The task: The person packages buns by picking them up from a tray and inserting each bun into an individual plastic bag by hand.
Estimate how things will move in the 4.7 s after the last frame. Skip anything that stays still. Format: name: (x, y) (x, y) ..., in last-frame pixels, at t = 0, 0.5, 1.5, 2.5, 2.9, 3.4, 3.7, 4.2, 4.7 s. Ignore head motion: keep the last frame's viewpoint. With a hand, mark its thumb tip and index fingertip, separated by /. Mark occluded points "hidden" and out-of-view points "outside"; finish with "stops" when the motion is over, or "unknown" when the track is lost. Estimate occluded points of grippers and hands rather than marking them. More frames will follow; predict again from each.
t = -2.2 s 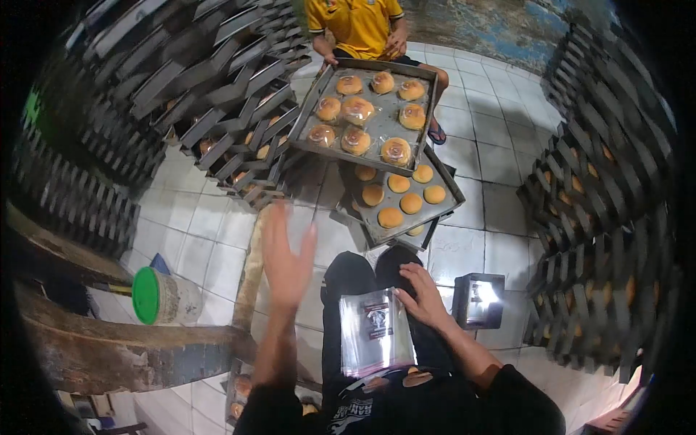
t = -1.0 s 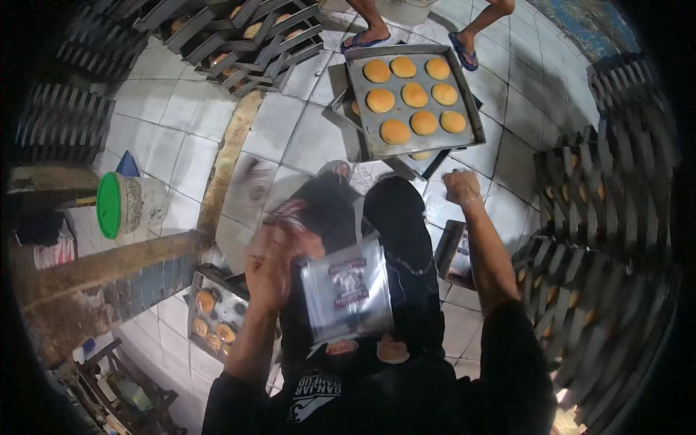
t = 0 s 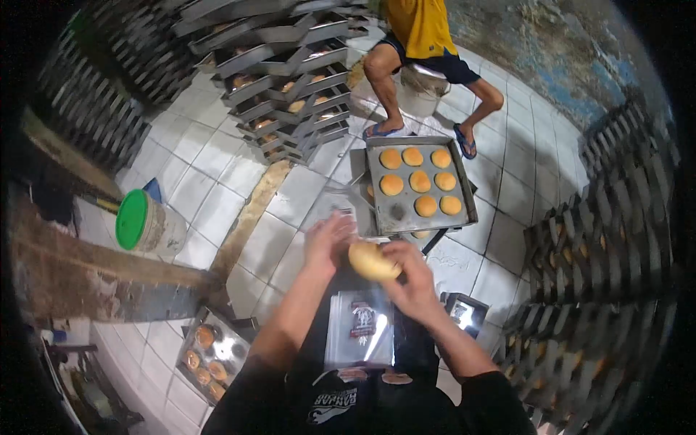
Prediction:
round golden bun: (371, 261) (331, 264) (336, 234) (346, 256) (391, 234) (396, 214) stops
round golden bun: (425, 206) (425, 206) (425, 206) (425, 206) (425, 206) (425, 206) (425, 206) (418, 205) (382, 264)
clear printed plastic bag: (337, 212) (313, 219) (337, 235) (345, 256) (389, 232) (396, 214) stops
clear printed plastic bag: hidden hidden hidden hidden hidden (374, 315) (353, 202) (364, 183) (353, 211)
left hand: (333, 213)/(340, 216) (310, 249)/(331, 243) (289, 239)/(323, 228) (304, 273)/(309, 278) (330, 269)/(316, 246) (359, 341)/(366, 325) (327, 241)/(335, 252) (335, 235)/(335, 238) (358, 213)/(360, 220)
right hand: (384, 272)/(386, 257) (335, 294)/(325, 273) (322, 307)/(337, 305) (369, 268)/(372, 284) (385, 256)/(400, 233) (397, 349)/(395, 327) (424, 214)/(431, 210) (413, 207)/(425, 201) (393, 281)/(393, 264)

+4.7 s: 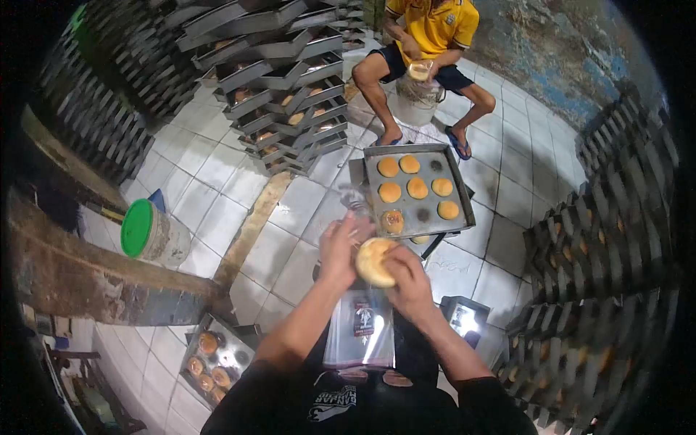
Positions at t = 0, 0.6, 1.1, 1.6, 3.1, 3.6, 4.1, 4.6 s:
round golden bun: (375, 262) (329, 249) (317, 237) (336, 275) (435, 211) (435, 211) (426, 216) (426, 216)
round golden bun: (389, 191) (389, 191) (389, 191) (389, 191) (389, 191) (389, 191) (386, 192) (404, 195)
clear printed plastic bag: (346, 212) (328, 251) (316, 240) (334, 271) (435, 211) (435, 211) (426, 216) (426, 216)
clear printed plastic bag: hidden hidden hidden hidden (363, 314) (324, 240) (293, 253) (333, 221)
left hand: (351, 215)/(354, 222) (313, 249)/(335, 234) (290, 232)/(320, 223) (315, 243)/(326, 247) (350, 340)/(359, 328) (311, 256)/(314, 258) (313, 292)/(308, 288) (316, 234)/(327, 236)
right hand: (387, 279)/(386, 261) (346, 276)/(337, 249) (341, 369)/(349, 361) (363, 246)/(367, 252) (393, 331)/(391, 317) (436, 213)/(451, 207) (384, 183)/(389, 184) (412, 196)/(412, 186)

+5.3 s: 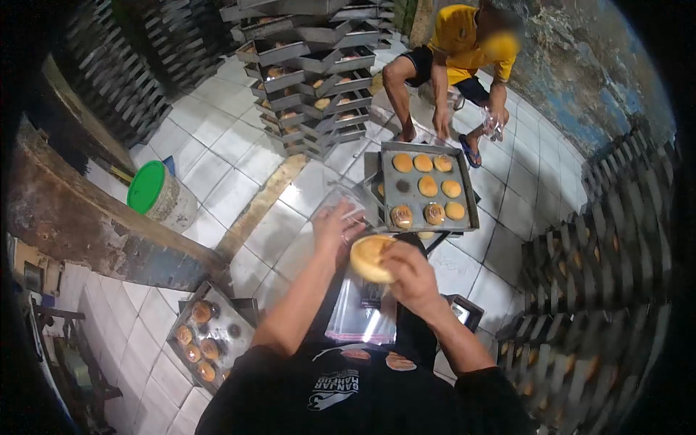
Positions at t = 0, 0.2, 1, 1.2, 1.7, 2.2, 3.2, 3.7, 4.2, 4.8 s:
round golden bun: (373, 258) (380, 236) (349, 205) (336, 208) (366, 244) (363, 246) (402, 185) stops
round golden bun: (455, 211) (455, 211) (455, 211) (455, 211) (455, 211) (455, 211) (455, 211) (455, 211) (455, 211) (453, 192)
clear printed plastic bag: (346, 209) (362, 212) (349, 209) (337, 210) (366, 238) (361, 239) (402, 185) stops
clear printed plastic bag: hidden hidden hidden hidden hidden hidden hidden (374, 285) (341, 227) (357, 204)
left hand: (346, 199)/(342, 207) (360, 205)/(372, 211) (320, 197)/(351, 190) (322, 198)/(341, 192) (341, 216)/(350, 215) (326, 202)/(337, 213) (353, 276)/(358, 258) (356, 309)/(369, 300) (338, 238)/(330, 233) (342, 217)/(347, 218)
right hand: (390, 270)/(388, 262) (392, 252)/(391, 246) (353, 253)/(352, 243) (349, 310)/(355, 305) (380, 213)/(386, 220) (386, 203)/(384, 222) (407, 238)/(417, 221) (406, 303)/(400, 286) (460, 209)/(462, 215) (452, 202)/(458, 197)

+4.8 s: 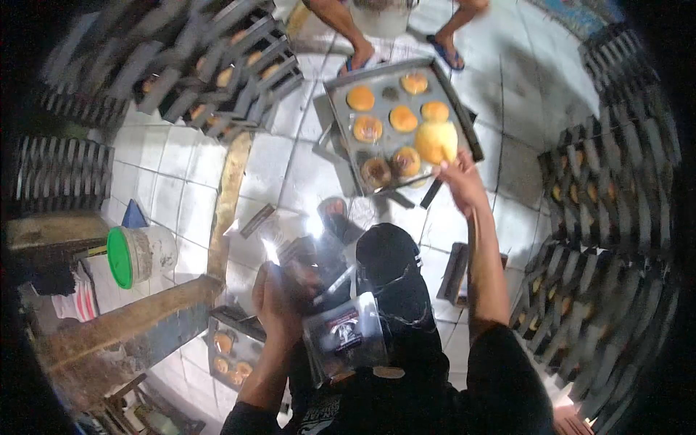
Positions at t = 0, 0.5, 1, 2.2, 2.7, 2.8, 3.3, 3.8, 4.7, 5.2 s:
round golden bun: (436, 141) (340, 301) (281, 276) (316, 281) (372, 281) (372, 281) (332, 245) (336, 250) (466, 144) (466, 144)
clear printed plastic bag: (288, 239) (321, 184) (309, 209) (328, 248) (373, 257) (372, 259) (335, 219) (335, 227) (466, 144) (466, 144)
left hand: (271, 273)/(281, 267) (280, 280)/(304, 269) (236, 314)/(252, 289) (249, 314)/(268, 286) (255, 328)/(262, 318) (266, 341)/(269, 332) (246, 306)/(263, 303) (224, 312)/(247, 313) (324, 353)/(327, 341) (334, 359)/(327, 342)
right hand: (439, 163)/(446, 146) (340, 342)/(331, 354) (300, 335)/(272, 316) (315, 339)/(316, 320) (336, 293)/(340, 282) (340, 312)/(340, 300) (321, 299)/(324, 298) (289, 305)/(308, 321) (407, 314)/(425, 275) (387, 332)/(385, 322)

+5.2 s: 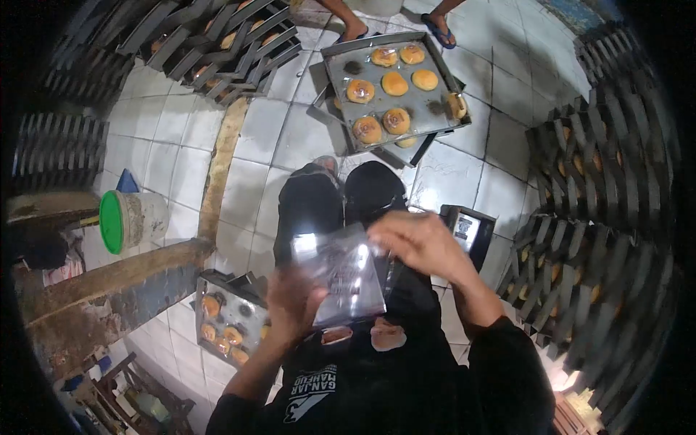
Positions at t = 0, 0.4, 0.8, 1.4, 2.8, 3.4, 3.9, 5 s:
round golden bun: (425, 79) (425, 79) (423, 78) (387, 68) (274, 172) (288, 215) (297, 212) (401, 65)
clear printed plastic bag: (339, 270) (326, 244) (248, 203) (261, 159) (281, 170) (290, 206) (300, 210) (401, 65)
left hand: (324, 288)/(317, 269) (299, 256)/(302, 249) (265, 208)/(252, 202) (260, 168)/(267, 162) (210, 187)/(250, 157) (222, 214)/(241, 209) (260, 237)/(267, 244) (278, 237)/(289, 234)
right hand: (379, 241)/(376, 231) (382, 148)/(374, 158) (430, 79)/(430, 87) (406, 66)/(391, 58) (281, 340)/(292, 337) (270, 214)/(282, 210) (317, 237)/(326, 244) (420, 160)/(422, 164)

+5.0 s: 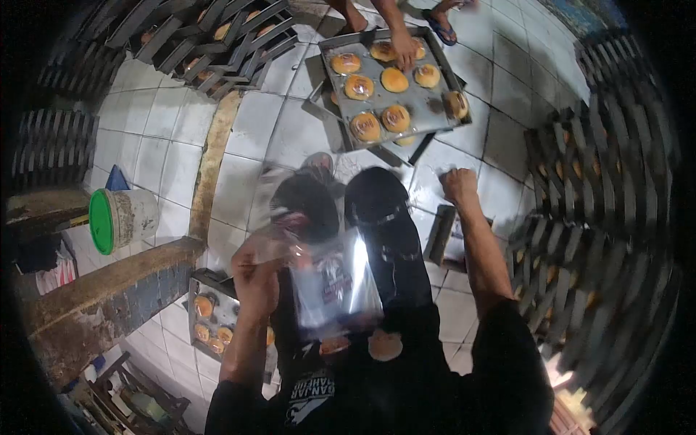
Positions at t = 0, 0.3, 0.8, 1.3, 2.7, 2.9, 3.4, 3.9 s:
round golden bun: (405, 140) (402, 137) (398, 132) (395, 128) (249, 194) (252, 186) (279, 241) (289, 194)
clear printed plastic bag: (291, 223) (262, 225) (244, 221) (239, 211) (279, 159) (270, 168) (293, 222) (295, 182)
square metal baking tray: (394, 85) (394, 85) (388, 79) (376, 65) stops
left hand: (277, 251)/(289, 246) (266, 220)/(272, 218) (251, 213)/(262, 218) (250, 225)/(256, 226) (224, 221)/(245, 191) (200, 215)/(230, 183) (221, 240)/(251, 218) (212, 234)/(224, 231)
right hand: (423, 163)/(424, 167) (408, 102)/(409, 103) (421, 121)/(419, 120) (390, 131)/(404, 126) (277, 257)/(241, 233) (271, 292)/(261, 286) (285, 274)/(287, 263) (303, 199)/(322, 222)

